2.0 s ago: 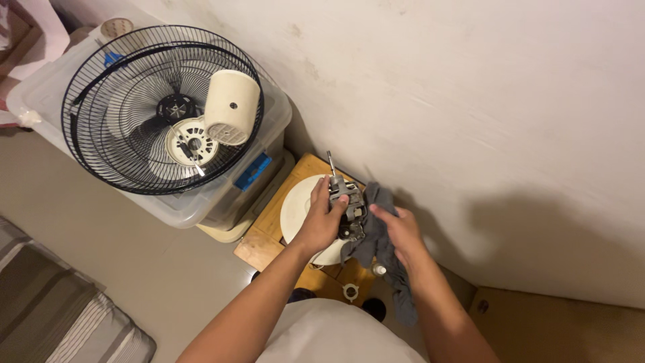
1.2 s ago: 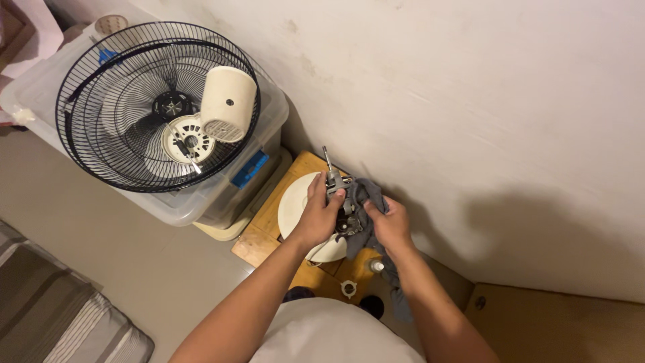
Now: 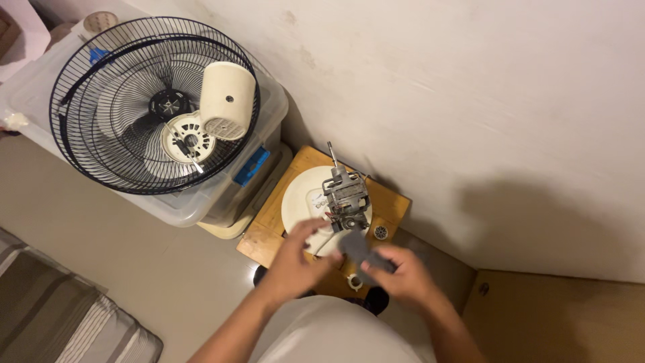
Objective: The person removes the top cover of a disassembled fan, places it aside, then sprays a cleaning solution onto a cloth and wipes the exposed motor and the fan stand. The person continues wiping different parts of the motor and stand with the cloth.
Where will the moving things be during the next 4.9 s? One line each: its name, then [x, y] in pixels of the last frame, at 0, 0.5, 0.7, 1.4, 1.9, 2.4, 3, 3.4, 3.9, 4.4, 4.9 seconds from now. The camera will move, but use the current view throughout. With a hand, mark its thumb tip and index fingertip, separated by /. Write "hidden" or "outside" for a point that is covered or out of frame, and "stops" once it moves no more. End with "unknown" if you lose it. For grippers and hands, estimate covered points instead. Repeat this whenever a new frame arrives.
dark gray cleaning cloth: [361, 251] [338, 254] [342, 247] [342, 246] [342, 245] [331, 252] [344, 244] [346, 244] [343, 237] [343, 243] [331, 219]
left hand: [335, 255]/[326, 224] [319, 250]/[323, 240] [322, 244]/[321, 235] [336, 234]/[336, 225] [337, 236]/[336, 231] [319, 235]/[328, 239] [339, 227]/[352, 227] [341, 228]/[352, 235] [343, 232]/[346, 240] [341, 235]/[346, 239] [330, 211]/[337, 215]
right hand: [364, 267]/[364, 268] [350, 262]/[353, 259] [356, 253]/[361, 256] [349, 253]/[356, 255] [350, 257]/[356, 262] [349, 271]/[346, 259] [379, 237]/[381, 227] [366, 235]/[365, 227] stops

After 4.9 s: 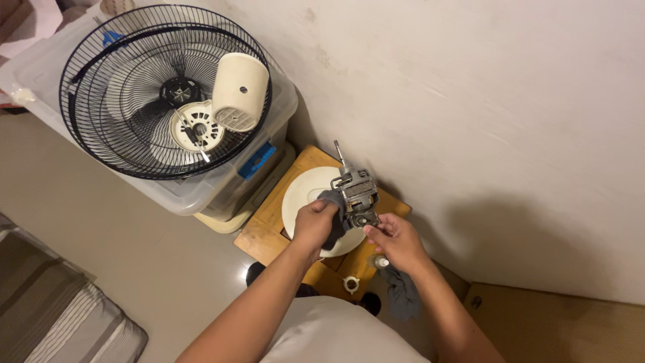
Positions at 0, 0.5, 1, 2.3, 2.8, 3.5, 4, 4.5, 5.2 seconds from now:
dark gray cleaning cloth: [335, 214] [330, 215] [335, 216] [329, 213] [304, 208] [298, 211] [273, 206] [293, 217] [291, 224]
left hand: [334, 206]/[341, 211] [333, 197]/[341, 201] [338, 195]/[345, 198] [331, 200]/[335, 200] [296, 212]/[311, 204] [287, 204]/[303, 203] [261, 184]/[284, 190] [290, 210]/[297, 212] [279, 218]/[280, 219]
right hand: [365, 229]/[368, 224] [363, 231]/[368, 224] [354, 191]/[353, 178] [354, 189]/[352, 175] [332, 190]/[363, 154] [339, 187]/[362, 152] [283, 205]/[291, 191] [303, 208]/[298, 199] [306, 228]/[305, 234]

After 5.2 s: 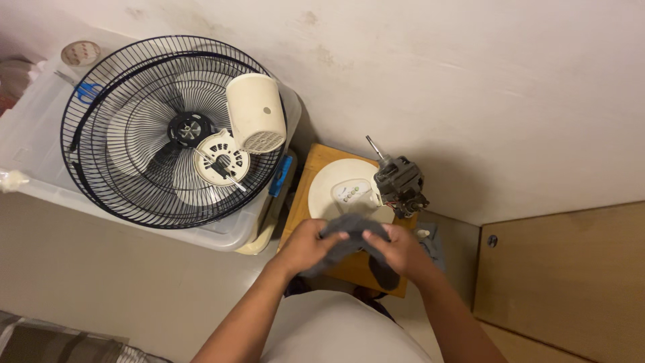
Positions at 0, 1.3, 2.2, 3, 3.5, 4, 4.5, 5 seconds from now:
dark gray cleaning cloth: [352, 238] [353, 243] [340, 224] [343, 209] stops
small clear spray bottle: [422, 234] [422, 234] [410, 236] [394, 221] [390, 210] [389, 210] [388, 210] [379, 204]
left hand: [344, 236]/[339, 236] [359, 244]/[358, 244] [336, 210]/[340, 212] [340, 194]/[348, 192] [340, 196]/[347, 195] [341, 197]/[348, 196] [341, 197]/[349, 197] [336, 200]/[345, 197]
right hand: [367, 237]/[364, 242] [420, 264]/[425, 259] [401, 237]/[407, 231] [411, 203]/[386, 223] [405, 194]/[384, 210] [405, 193]/[385, 209] [376, 213]/[379, 214] [366, 210]/[380, 212]

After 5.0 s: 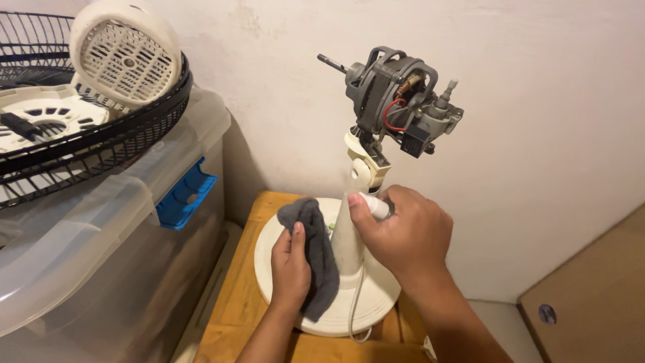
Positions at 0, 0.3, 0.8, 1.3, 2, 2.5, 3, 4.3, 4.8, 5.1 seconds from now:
dark gray cleaning cloth: [316, 254] [315, 202] [334, 181] [339, 195] [338, 198] [340, 208] [336, 211] [338, 222] [343, 205] [356, 192]
small clear spray bottle: [377, 209] [378, 189] [377, 188] [392, 223] [399, 238] [401, 212] [398, 214] [430, 275] [428, 264] [428, 264]
left hand: [299, 226]/[317, 223] [306, 192]/[320, 200] [319, 158]/[344, 167] [327, 184]/[349, 175] [326, 184]/[350, 184] [322, 169]/[350, 173] [324, 162]/[354, 172] [325, 207]/[339, 205] [349, 221]/[355, 210] [354, 190]/[337, 175]
right hand: [353, 198]/[383, 209] [356, 178]/[381, 190] [356, 177]/[377, 198] [376, 205]/[375, 232] [407, 188]/[386, 220] [406, 157]/[389, 197] [401, 158]/[386, 204] [436, 249]/[427, 251] [371, 227]/[375, 211] [397, 177]/[393, 158]

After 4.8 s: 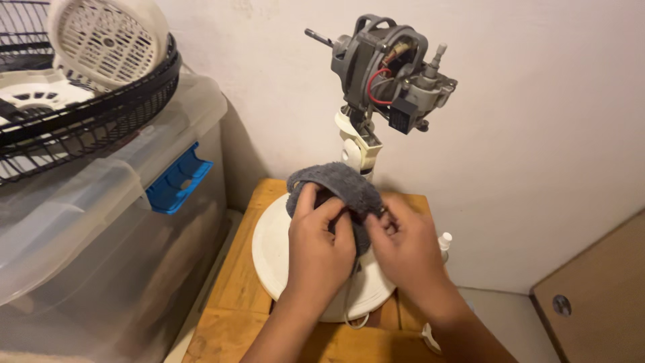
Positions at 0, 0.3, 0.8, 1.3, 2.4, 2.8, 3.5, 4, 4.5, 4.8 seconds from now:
dark gray cleaning cloth: [337, 197] [350, 183] [354, 182] [338, 189] [336, 212] [337, 199] [330, 205] [334, 187] [336, 214] [335, 192]
left hand: [343, 212]/[349, 201] [348, 180]/[330, 164] [327, 183]/[347, 180] [316, 207]/[318, 187] [306, 209]/[318, 191] stops
right hand: [367, 220]/[372, 202] [394, 166]/[390, 147] [340, 180]/[358, 162] [351, 163]/[368, 144] [344, 188]/[374, 164] [352, 165]/[358, 149] [332, 185]/[371, 156] [347, 158]/[372, 128] [349, 188]/[360, 174] [351, 156]/[357, 143]

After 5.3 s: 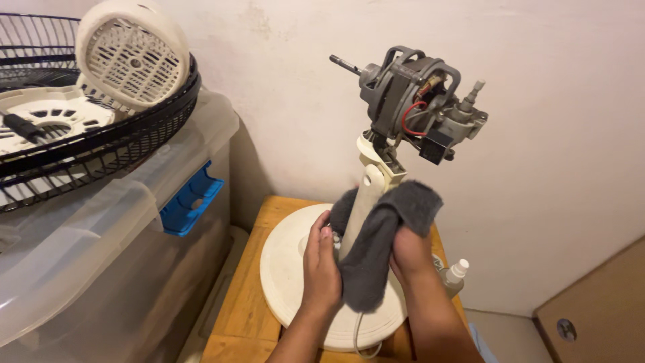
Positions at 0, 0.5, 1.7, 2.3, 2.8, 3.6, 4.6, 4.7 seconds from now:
dark gray cleaning cloth: [381, 240] [372, 240] [374, 179] [382, 180] [369, 159] [371, 159] [363, 178] [361, 177]
left hand: [324, 228]/[332, 212] [365, 250]/[345, 209] [363, 171]/[370, 159] [373, 160]/[361, 151] [356, 140]/[368, 140] [356, 145]/[377, 140] [379, 170]/[374, 175] [381, 172]/[377, 175]
right hand: [407, 199]/[395, 191] [382, 224]/[384, 200] [390, 190]/[377, 175] [382, 194]/[375, 175] [385, 189]/[373, 182] [378, 189]/[369, 188] [379, 189]/[372, 171] [381, 189]/[372, 171]

